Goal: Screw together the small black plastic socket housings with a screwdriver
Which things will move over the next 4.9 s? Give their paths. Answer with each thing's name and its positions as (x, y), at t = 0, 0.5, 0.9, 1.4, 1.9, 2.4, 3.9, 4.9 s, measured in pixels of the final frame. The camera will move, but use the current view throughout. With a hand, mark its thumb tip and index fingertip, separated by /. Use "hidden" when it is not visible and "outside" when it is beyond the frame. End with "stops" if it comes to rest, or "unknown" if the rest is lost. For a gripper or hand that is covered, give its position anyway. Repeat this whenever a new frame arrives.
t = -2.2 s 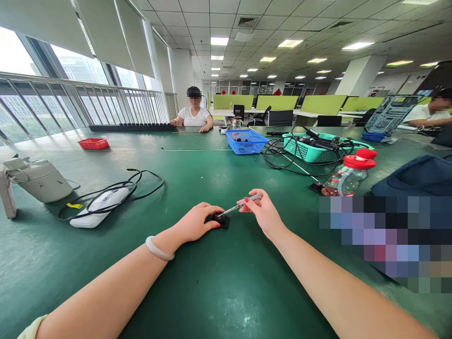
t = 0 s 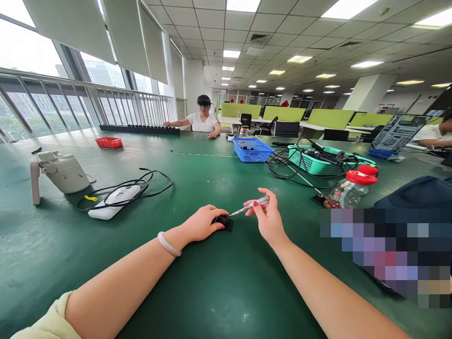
right hand: (254, 200)/(256, 192) (255, 197)/(258, 198) (255, 198)/(257, 197) (253, 200)/(256, 197) (255, 197)/(258, 196) (253, 198)/(257, 198) (249, 201)/(255, 205) (251, 200)/(256, 205)

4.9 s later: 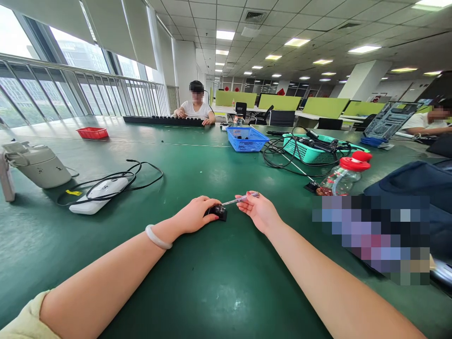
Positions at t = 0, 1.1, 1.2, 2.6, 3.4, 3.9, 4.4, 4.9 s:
clear-handled screwdriver: (239, 200) (237, 202) (238, 202) (228, 208) (223, 218) (232, 209) (238, 209) (240, 199)
left hand: (218, 216)/(222, 207) (217, 218)/(224, 205) (217, 217)/(223, 205) (224, 223)/(225, 215) (225, 223)/(221, 226) (224, 224)/(224, 220) (222, 219)/(225, 213) (218, 208)/(228, 201)
right hand: (244, 190)/(248, 195) (237, 199)/(236, 186) (240, 200)/(237, 186) (227, 212)/(221, 199) (224, 218)/(209, 203) (230, 213)/(222, 196) (237, 210)/(232, 195) (244, 198)/(245, 186)

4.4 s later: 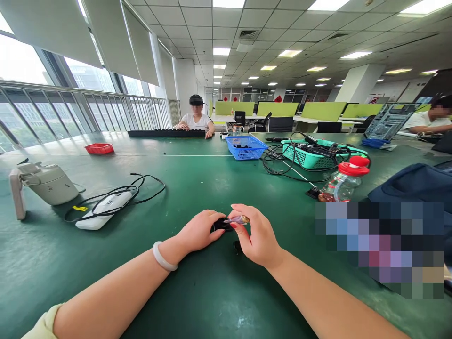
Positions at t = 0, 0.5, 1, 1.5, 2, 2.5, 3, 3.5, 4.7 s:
clear-handled screwdriver: (237, 220) (239, 210) (254, 203) (256, 200) (254, 205) (252, 206) (247, 210) (244, 211) (239, 214)
round black socket insert: (238, 247) (238, 247) (238, 247) (237, 244) (203, 256) (85, 256) (92, 243) stops
flat black socket cover: hidden hidden (212, 215) (206, 222) (182, 241) (53, 256) (62, 240) (74, 236) (87, 234)
left hand: (223, 230)/(226, 224) (219, 220)/(228, 211) (208, 215)/(213, 210) (247, 250)/(245, 226) (206, 258)/(210, 258) (93, 254)/(105, 248) (74, 238)/(71, 232) (81, 235)/(80, 229) (78, 241)/(94, 225)
right hand: (236, 221)/(229, 208) (243, 209)/(243, 197) (260, 195)/(265, 190) (263, 194)/(267, 190) (260, 195)/(264, 191) (257, 195)/(260, 191) (249, 200)/(252, 194) (246, 202)/(249, 195) (240, 205)/(242, 197)

